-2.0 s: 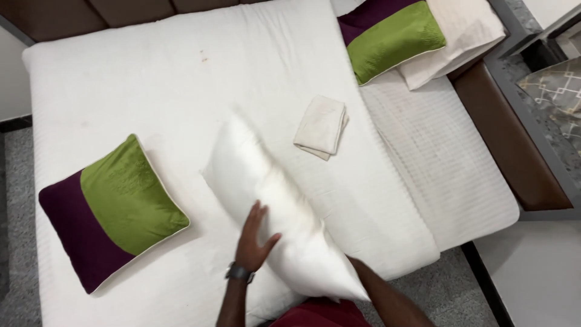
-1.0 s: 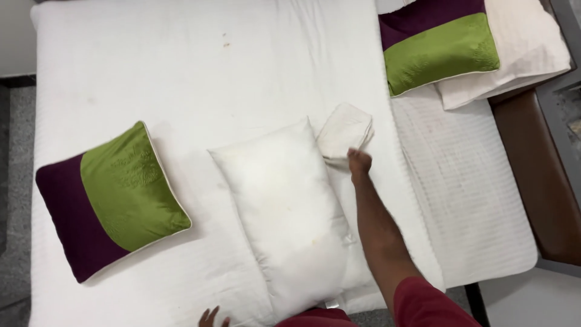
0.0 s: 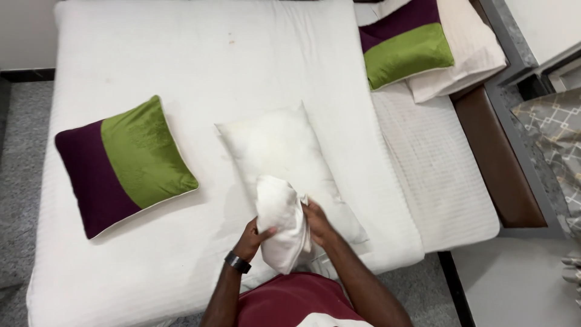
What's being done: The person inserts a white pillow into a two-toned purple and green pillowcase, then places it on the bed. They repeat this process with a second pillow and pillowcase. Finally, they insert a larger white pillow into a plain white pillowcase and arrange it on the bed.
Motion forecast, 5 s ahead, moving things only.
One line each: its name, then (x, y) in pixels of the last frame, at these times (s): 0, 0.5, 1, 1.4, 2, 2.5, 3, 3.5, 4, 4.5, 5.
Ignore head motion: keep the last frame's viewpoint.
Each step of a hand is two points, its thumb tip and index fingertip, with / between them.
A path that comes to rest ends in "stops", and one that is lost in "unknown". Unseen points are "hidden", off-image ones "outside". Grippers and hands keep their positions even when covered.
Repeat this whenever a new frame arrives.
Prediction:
white pillow: (286, 165) (286, 165) (286, 165) (286, 165) (286, 165) (286, 165) (286, 165) (311, 202) (386, 175) (350, 222) (356, 219)
white pillowcase: (281, 223) (255, 220) (253, 222) (275, 212) (283, 212) (264, 223) (259, 117) (257, 133) (256, 130) (258, 127) (263, 128)
left hand: (267, 223)/(268, 212) (247, 209)/(249, 204) (240, 186)/(253, 189) (266, 189)/(265, 182) (242, 191)/(249, 196) (131, 134)/(137, 149) (265, 74)/(245, 53) (282, 189)/(276, 184) (254, 165)/(251, 166) (257, 180)/(256, 176) (256, 190)/(255, 188)
right hand: (299, 198)/(292, 198) (266, 198)/(271, 193) (288, 181)/(294, 178) (281, 213)/(278, 210) (321, 210)/(316, 201) (392, 239)/(392, 246) (347, 169)/(349, 165) (313, 170)/(322, 177) (389, 176)/(407, 174) (329, 254)/(329, 255) (363, 181)/(377, 185)

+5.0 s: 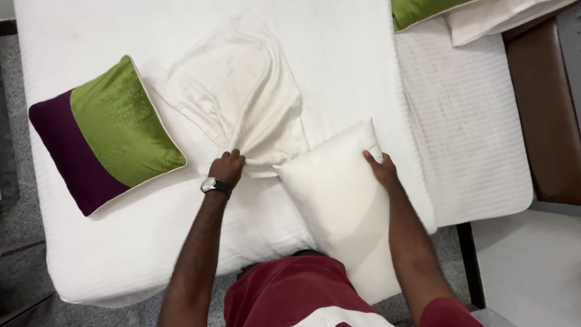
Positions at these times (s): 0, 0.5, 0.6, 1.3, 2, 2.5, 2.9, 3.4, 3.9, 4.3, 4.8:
white pillow: (345, 209) (324, 243) (319, 245) (284, 273) outside outside outside outside (257, 308) outside (227, 277)
white pillowcase: (236, 100) (231, 102) (229, 101) (222, 99) (227, 108) (234, 117) (233, 117) (233, 116) (232, 135) (221, 131) (203, 135)
left hand: (241, 165)/(239, 163) (243, 157)/(230, 158) (246, 165)/(231, 160) (241, 154)/(234, 139) (301, 165)/(285, 174) (281, 193)/(276, 192) (279, 182)/(283, 173) (236, 176)/(243, 164) (196, 216)/(191, 211) (226, 208)/(224, 198) (203, 219)/(200, 207)
right hand: (363, 152)/(381, 154) (365, 184)/(362, 184) (366, 187)/(363, 186) (348, 203)/(347, 199) (289, 216)/(287, 187) (292, 195)/(319, 149) (289, 188)/(329, 145) (306, 173)/(314, 174) (317, 159)/(328, 159) (310, 161)/(320, 154) (254, 223)/(236, 210)

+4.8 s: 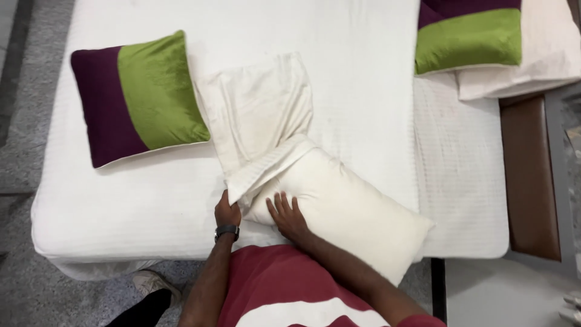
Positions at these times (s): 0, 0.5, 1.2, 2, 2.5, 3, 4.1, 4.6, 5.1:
white pillow: (340, 211) (344, 203) (337, 177) (279, 155) (283, 174) (288, 177) (303, 191) (302, 204) (336, 183)
white pillowcase: (259, 123) (268, 119) (269, 106) (234, 86) (270, 94) (268, 99) (306, 124) (290, 132) (304, 72)
left hand: (233, 200)/(233, 188) (261, 195)/(257, 185) (270, 173)/(267, 160) (253, 158)/(228, 150) (262, 129)/(259, 115) (259, 142)/(263, 135) (263, 160)/(265, 155) (269, 227)/(257, 214) (290, 208)/(278, 191)
right hand: (280, 217)/(269, 199) (293, 191)/(289, 177) (259, 137)/(275, 114) (324, 149)/(333, 155) (310, 208)/(311, 222) (314, 126)/(322, 109) (355, 171)/(355, 158) (343, 202)/(341, 206) (318, 220)/(333, 238)

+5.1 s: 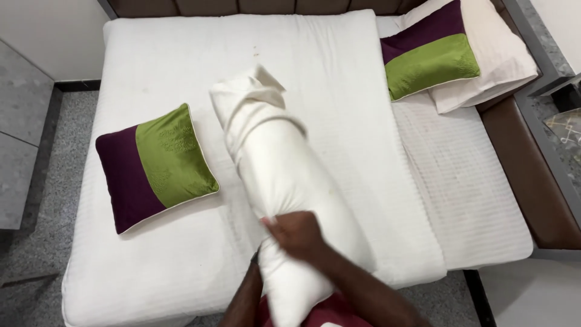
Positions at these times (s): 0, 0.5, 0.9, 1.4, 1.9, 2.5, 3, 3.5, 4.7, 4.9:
white pillow: (292, 195) (274, 186) (262, 176) (264, 170) (266, 174) (262, 202) (268, 237) (264, 223) (273, 215) (272, 247)
white pillowcase: (254, 111) (256, 111) (256, 111) (251, 105) (255, 109) (246, 133) (242, 174) (239, 162) (247, 148) (243, 177)
left hand: (259, 227)/(250, 217) (208, 234)/(208, 237) (244, 178)/(236, 167) (250, 155)/(232, 144) (245, 159)/(239, 155) (221, 192)/(219, 181) (225, 246)/(226, 234) (237, 235)/(218, 224) (234, 211)/(233, 206) (233, 253)/(233, 247)
right hand: (263, 223)/(284, 238) (272, 248)/(268, 240) (273, 173)/(282, 157) (277, 142)/(287, 137) (296, 145)/(305, 131) (299, 177)/(297, 175) (306, 209)/(305, 205) (290, 199)/(294, 216) (288, 186)/(286, 182) (297, 232)/(291, 228)

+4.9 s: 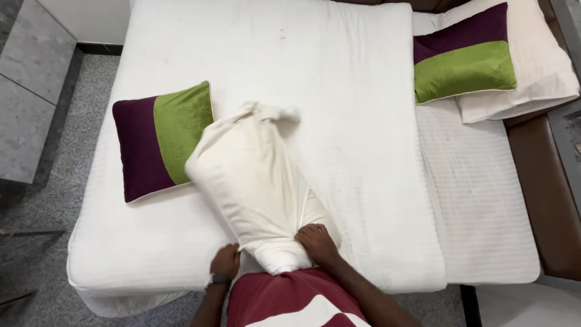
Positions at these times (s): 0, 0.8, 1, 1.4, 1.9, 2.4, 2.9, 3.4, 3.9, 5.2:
white pillow: (277, 253) (291, 227) (276, 222) (275, 214) (269, 223) (266, 245) (280, 240) (266, 206) (256, 223) (279, 245)
white pillowcase: (254, 177) (292, 145) (293, 142) (292, 135) (293, 144) (280, 170) (292, 141) (267, 126) (260, 138) (267, 136)
left hand: (239, 252)/(239, 246) (253, 201)/(237, 186) (244, 197)/(235, 190) (247, 188)/(244, 173) (232, 193)/(232, 193) (224, 234)/(225, 233) (264, 209)/(257, 190) (249, 179)/(232, 161) (224, 200)/(224, 198) (248, 195)/(238, 183)
right hand: (304, 238)/(299, 234) (342, 210)/(331, 217) (312, 241)/(315, 244) (316, 207)/(323, 197) (314, 224)/(314, 225) (317, 230)/(315, 239) (279, 215)/(293, 229) (284, 183)/(289, 164) (269, 194)/(270, 196) (282, 208)/(291, 231)

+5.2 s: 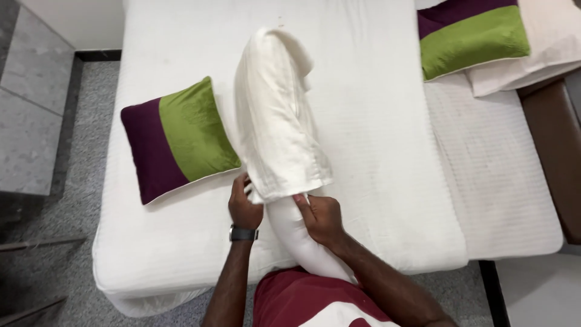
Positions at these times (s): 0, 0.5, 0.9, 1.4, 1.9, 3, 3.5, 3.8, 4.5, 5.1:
white pillow: (295, 232) (309, 231) (302, 232) (309, 230) (317, 222) (296, 220) (275, 226) (281, 221) (273, 239) (258, 252)
white pillowcase: (277, 123) (304, 141) (293, 145) (268, 161) (269, 157) (298, 143) (304, 120) (275, 134) (265, 154) (264, 171)
left hand: (260, 184)/(249, 172) (287, 199)/(292, 190) (276, 197)/(272, 186) (269, 250)/(269, 248) (288, 228)/(260, 201) (260, 212)/(259, 194) (259, 173)/(259, 158) (274, 205)/(249, 181) (231, 211)/(226, 203) (211, 251)/(215, 245)
right hand: (297, 195)/(306, 217) (306, 197)/(311, 184) (304, 207)/(311, 203) (318, 188)/(325, 173) (333, 170)/(331, 177) (325, 210)/(323, 217) (276, 199)/(275, 192) (305, 192)/(303, 172) (308, 205)/(303, 191) (311, 245)/(309, 233)

